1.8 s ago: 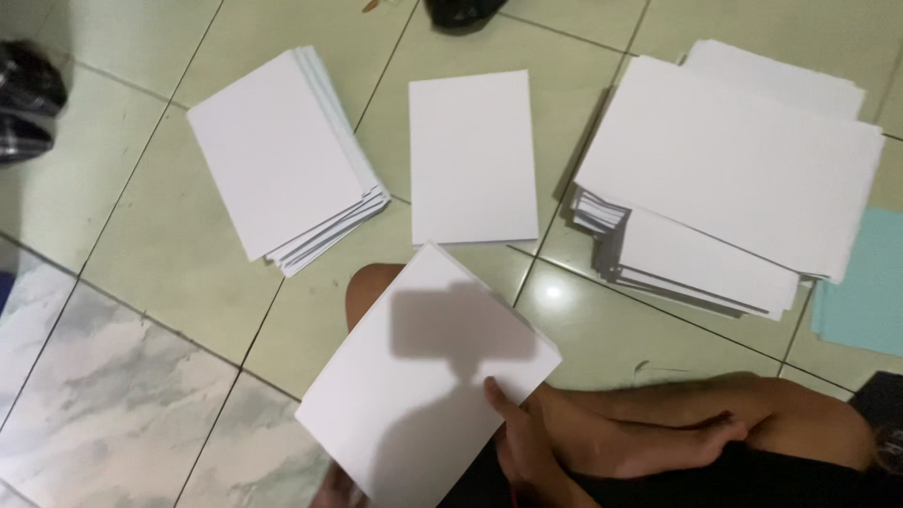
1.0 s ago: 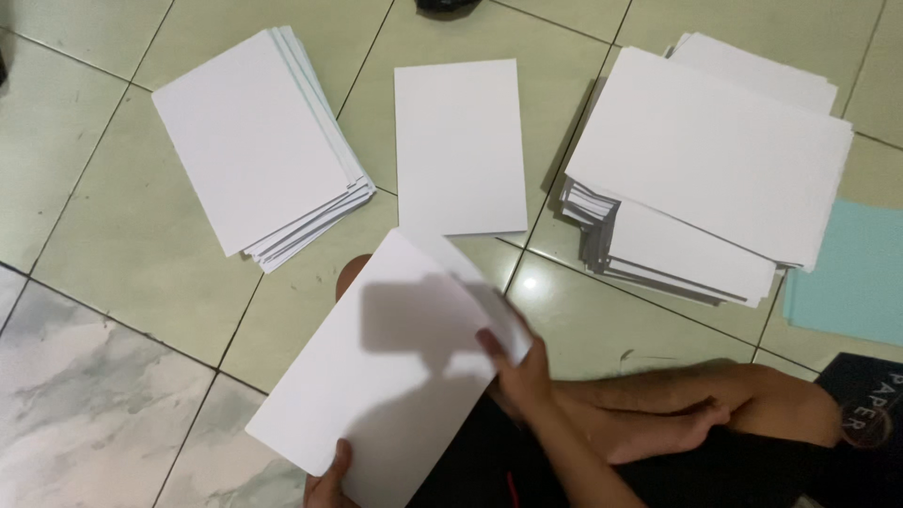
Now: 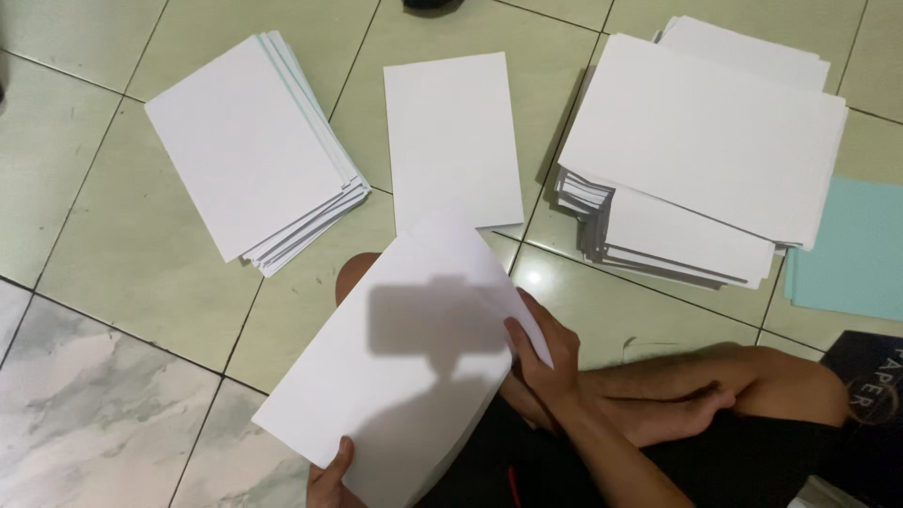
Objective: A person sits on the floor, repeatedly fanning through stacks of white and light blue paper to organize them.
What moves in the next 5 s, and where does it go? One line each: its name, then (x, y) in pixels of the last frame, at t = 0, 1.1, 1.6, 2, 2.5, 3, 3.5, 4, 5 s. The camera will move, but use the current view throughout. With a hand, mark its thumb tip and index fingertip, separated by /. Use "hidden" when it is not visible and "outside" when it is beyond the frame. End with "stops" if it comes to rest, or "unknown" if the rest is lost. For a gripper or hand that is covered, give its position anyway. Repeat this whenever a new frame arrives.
stack of white paper: (399, 363) (416, 341) (441, 353) (444, 346) (439, 353) (458, 339) (442, 368) (428, 374) (434, 354)
left hand: (348, 436)/(341, 414) (325, 420)/(319, 404) (415, 226)/(408, 227) (414, 228)/(412, 267) (398, 235)/(399, 280) (389, 230)/(406, 291) (385, 247)/(400, 262) (389, 237)/(403, 256) (394, 244)/(402, 287)
right hand: (513, 320)/(519, 294) (511, 328)/(517, 308) (521, 332)/(528, 311) (551, 289)/(542, 290) (547, 309)/(532, 309) (522, 337)/(517, 326) (521, 347)/(535, 322) (512, 359)/(521, 326) (544, 312)/(549, 301)

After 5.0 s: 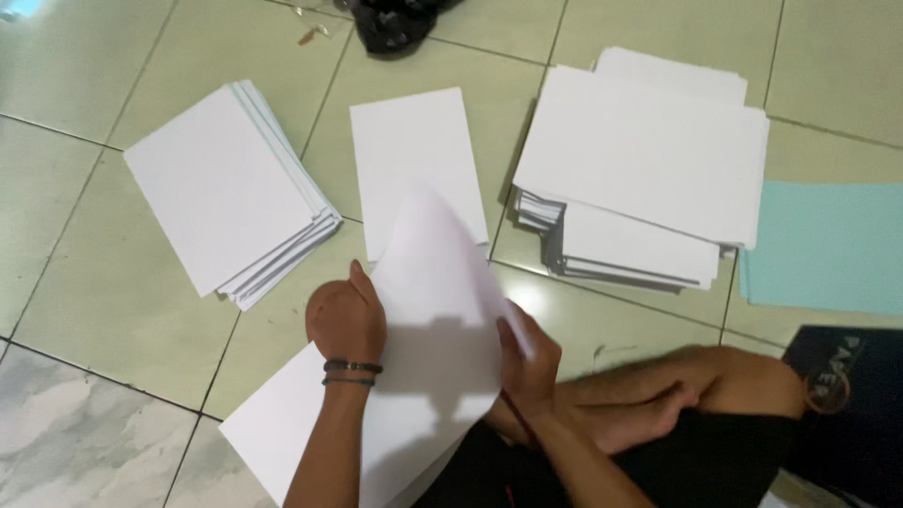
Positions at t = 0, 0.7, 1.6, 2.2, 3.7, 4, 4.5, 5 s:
stack of white paper: (398, 374) (424, 334) (425, 339) (425, 334) (427, 335) (398, 361) (427, 323) (447, 331)
left hand: (354, 270)/(367, 311) (401, 245)/(393, 281) (398, 248)/(401, 283) (392, 252)/(395, 286) (380, 252)/(381, 293) (376, 253)/(380, 300) (376, 251)/(377, 288) (416, 249)/(401, 290)
right hand: (500, 325)/(507, 314) (540, 315)/(523, 323) (484, 367)/(496, 349) (508, 338)/(525, 310) (484, 364)/(494, 350) (487, 364)/(497, 340) (513, 336)/(524, 347) (585, 354)/(648, 362)

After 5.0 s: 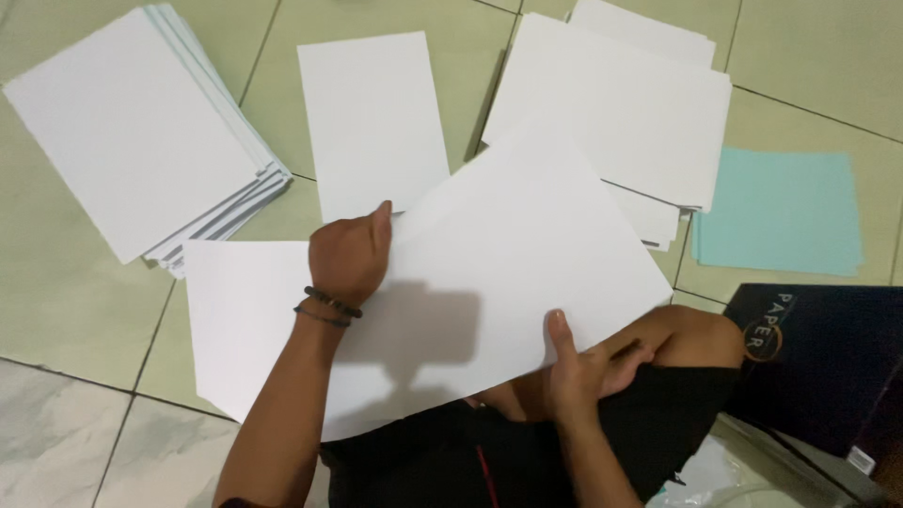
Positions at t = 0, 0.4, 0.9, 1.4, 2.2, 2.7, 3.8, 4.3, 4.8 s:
stack of white paper: (416, 299) (409, 306) (414, 337) (403, 339) (404, 330) stops
left hand: (383, 210)/(365, 256) (384, 222)/(365, 265) (391, 245)/(383, 283) (391, 241)/(368, 276) stops
right hand: (556, 320)/(614, 327) (597, 326)/(611, 306) (657, 343)/(603, 330) (623, 382)/(576, 347) (618, 349)/(594, 312) (614, 350)/(610, 289) (605, 348)/(585, 307) (600, 349)/(597, 287) (593, 366)/(581, 314)

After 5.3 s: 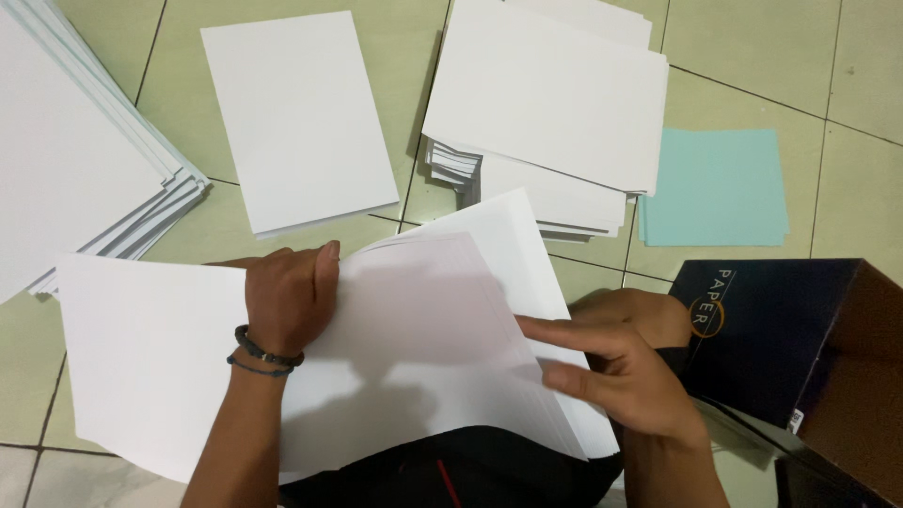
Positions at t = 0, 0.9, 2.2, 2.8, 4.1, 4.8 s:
right hand: (542, 373)/(521, 326) (532, 384)/(515, 323) (524, 387)/(505, 318) (527, 360)/(502, 315) (518, 388)/(502, 314) (525, 359)/(503, 318)

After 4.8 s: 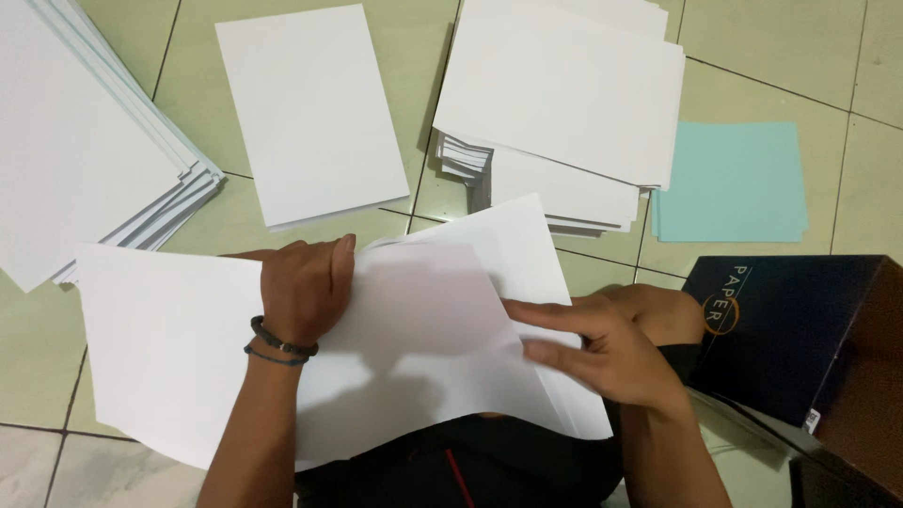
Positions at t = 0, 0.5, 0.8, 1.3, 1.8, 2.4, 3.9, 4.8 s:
stack of white paper: (353, 349) (353, 346) (338, 343) (316, 348) (331, 358) (309, 357) (330, 357) (300, 357)
thin batch of white sheets: hidden hidden (523, 233) (446, 251) (488, 232) (662, 62) (575, 93) (575, 93)
left hand: (350, 241)/(336, 281) (351, 241)/(337, 280) (370, 245)/(347, 272) (372, 244)/(359, 248) (388, 253)/(353, 262) (335, 259)/(332, 289) (361, 241)/(349, 271) (329, 247)/(310, 283)
right hand: (536, 351)/(516, 310) (528, 337)/(520, 262) (540, 306)/(503, 281) (512, 312)/(496, 308) (530, 289)/(538, 293) (686, 203)/(677, 183) (516, 337)/(530, 361) (522, 404)/(491, 343)

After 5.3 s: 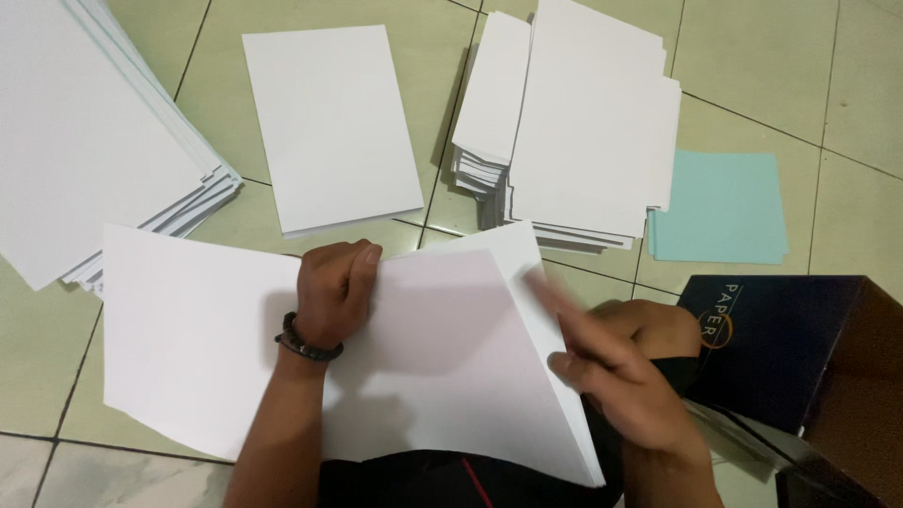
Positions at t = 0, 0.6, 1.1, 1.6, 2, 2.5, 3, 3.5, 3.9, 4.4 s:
left hand: (370, 249)/(346, 284) (371, 249)/(348, 283) (373, 249)/(350, 283) (371, 249)/(349, 282) (372, 249)/(350, 283) (370, 248)/(349, 283) (373, 249)/(352, 282) (370, 248)/(350, 281) (372, 248)/(351, 282) (371, 243)/(372, 284)
right hand: (555, 364)/(551, 283) (545, 365)/(533, 291) (543, 378)/(520, 339) (544, 366)/(532, 288) (536, 375)/(514, 332) (535, 373)/(526, 291) (539, 360)/(516, 325) (533, 376)/(519, 319) (531, 383)/(513, 326) (533, 352)/(511, 317)

